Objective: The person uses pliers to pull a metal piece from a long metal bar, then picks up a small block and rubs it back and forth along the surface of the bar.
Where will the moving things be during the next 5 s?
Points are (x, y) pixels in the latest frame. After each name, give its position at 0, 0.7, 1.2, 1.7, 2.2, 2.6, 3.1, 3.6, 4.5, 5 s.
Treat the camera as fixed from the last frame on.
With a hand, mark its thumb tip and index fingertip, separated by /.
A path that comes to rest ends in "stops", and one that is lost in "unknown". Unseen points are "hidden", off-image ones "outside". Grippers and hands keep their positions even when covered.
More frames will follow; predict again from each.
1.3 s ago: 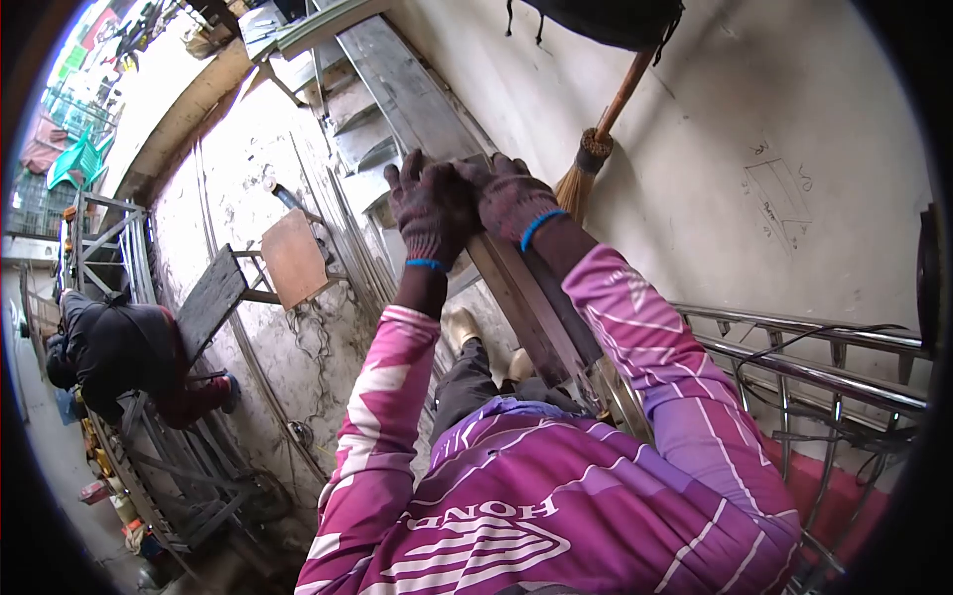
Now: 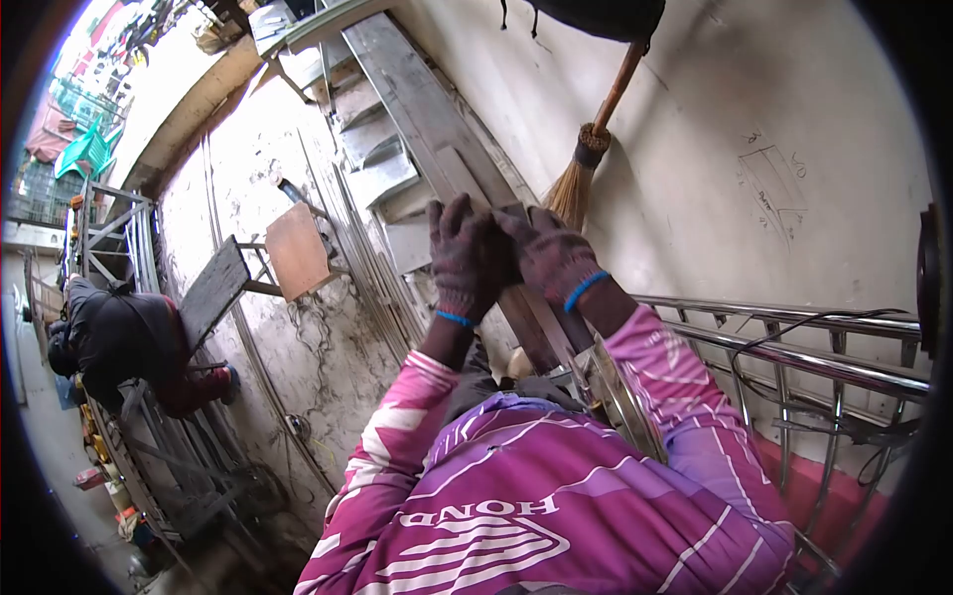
small dark sanding block: (506, 223) (461, 153) (534, 262) (466, 159) (515, 246) (475, 162) (500, 228) (472, 181) (462, 164) (466, 175)
left hand: (501, 238)/(489, 213) (456, 164)/(444, 145) (523, 277)/(510, 248) (467, 170)/(455, 149) (507, 254)/(497, 226) (468, 170)/(456, 150) (495, 234)/(440, 197) (467, 185)/(411, 159) (460, 167)/(404, 152) (459, 183)/(413, 164)
right hand: (519, 256)/(499, 217) (464, 172)/(455, 145) (532, 288)/(519, 253) (471, 178)/(466, 150) (520, 266)/(509, 231) (480, 181)/(470, 153) (509, 242)/(490, 212) (483, 191)/(471, 169) (470, 178)/(457, 157) (475, 188)/(453, 160)

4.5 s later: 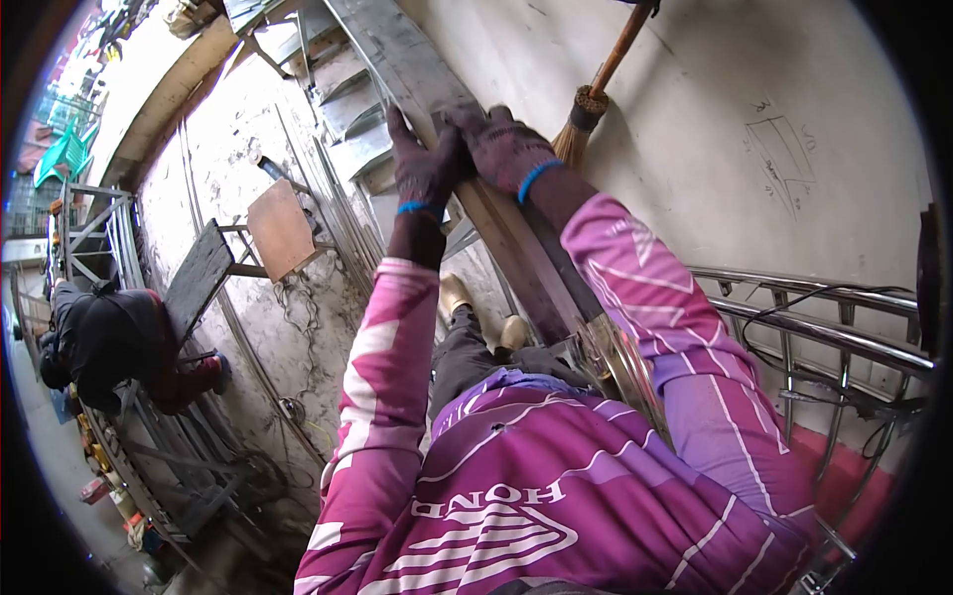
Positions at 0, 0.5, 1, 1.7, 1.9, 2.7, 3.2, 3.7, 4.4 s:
small dark sanding block: (457, 125) (461, 137) (509, 194) (477, 149) (517, 213) (505, 196) (445, 108) (493, 175) (523, 218)
left hand: (456, 127)/(393, 115) (455, 144)/(403, 127) (500, 203)/(431, 168) (474, 156)/(407, 138) (513, 226)/(446, 193) (502, 212)/(434, 173) (438, 113)/(384, 100) (488, 181)/(421, 151) (516, 233)/(445, 188)
right hand: (466, 139)/(451, 118) (472, 150)/(447, 121) (517, 214)/(490, 181) (486, 167)/(466, 140) (526, 229)/(504, 195) (514, 211)/(493, 177) (461, 124)/(437, 98) (505, 194)/(484, 158) (533, 243)/(512, 204)

